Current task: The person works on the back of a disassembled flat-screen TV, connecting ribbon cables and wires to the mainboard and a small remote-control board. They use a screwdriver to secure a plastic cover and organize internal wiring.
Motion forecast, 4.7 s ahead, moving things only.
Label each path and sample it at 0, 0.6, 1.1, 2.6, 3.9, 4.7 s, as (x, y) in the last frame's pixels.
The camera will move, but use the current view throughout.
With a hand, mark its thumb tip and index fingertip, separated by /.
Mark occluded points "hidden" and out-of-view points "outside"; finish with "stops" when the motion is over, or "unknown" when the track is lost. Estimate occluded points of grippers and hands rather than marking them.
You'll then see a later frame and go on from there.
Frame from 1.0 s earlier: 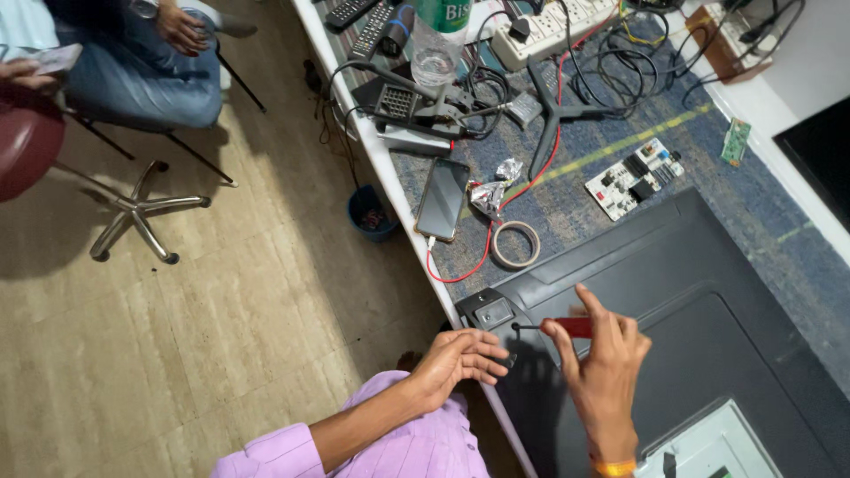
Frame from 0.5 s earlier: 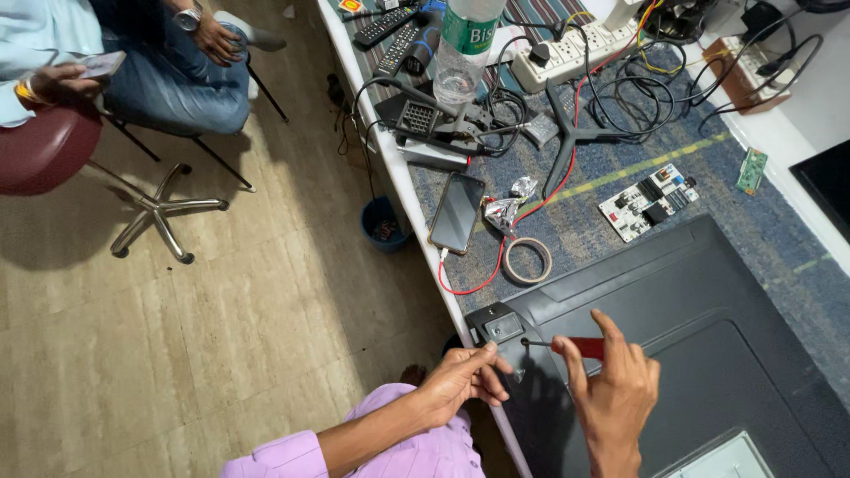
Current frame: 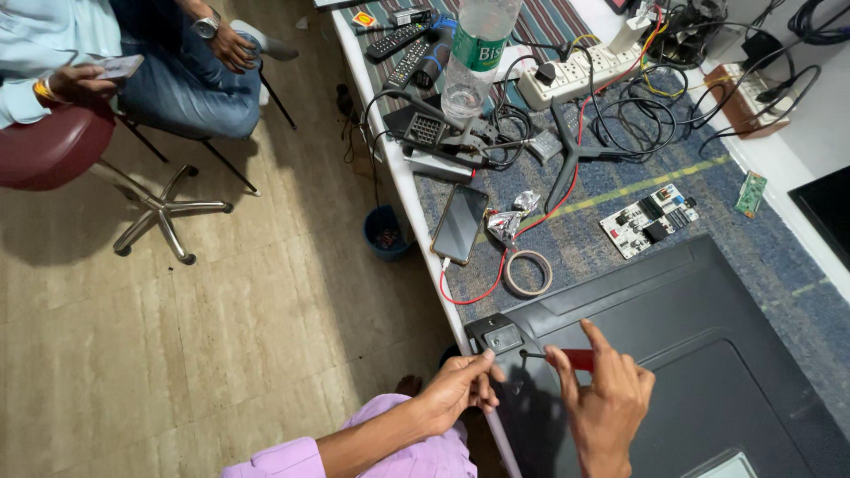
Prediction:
red-handled screwdriver: (567, 357) (563, 354) (565, 355) (536, 371) outside outside
left hand: (486, 352)/(495, 381) (494, 359)/(506, 362) (489, 361)/(500, 363) (485, 368)/(501, 370) outside outside
right hand: (554, 353)/(591, 323) (551, 356)/(587, 318) (546, 349)/(581, 320) (529, 373)/(541, 336) outside outside

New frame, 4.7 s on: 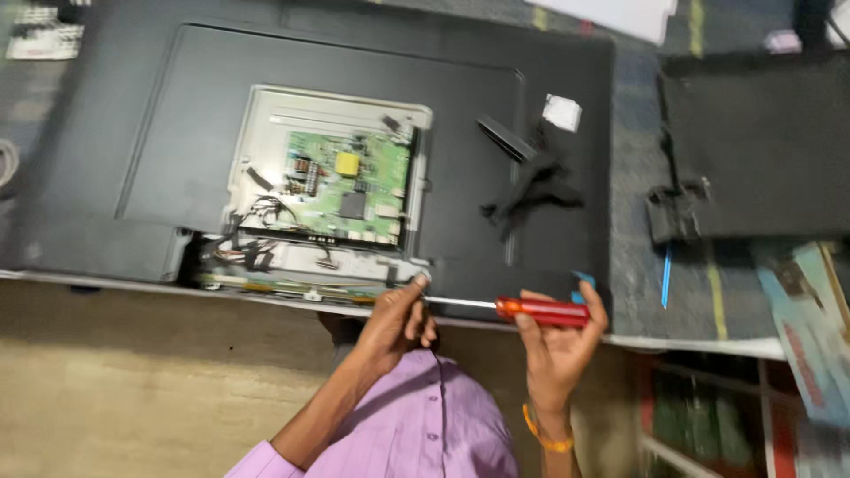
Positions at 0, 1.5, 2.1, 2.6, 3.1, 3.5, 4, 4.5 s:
red-handled screwdriver: (515, 309) (638, 300) (642, 287) (641, 291) (635, 298) (643, 303) (646, 299) (638, 301)
left hand: (418, 276)/(413, 320) (503, 320)/(544, 285) (503, 326)/(544, 284) (507, 329)/(540, 282) (504, 326)/(539, 277) stops
right hand: (522, 315)/(581, 285) (623, 293)/(666, 264) (614, 284)/(667, 250) (619, 284)/(670, 252) (612, 293)/(655, 260) (618, 301)/(673, 253) (616, 299)/(671, 254) (616, 301)/(678, 256)

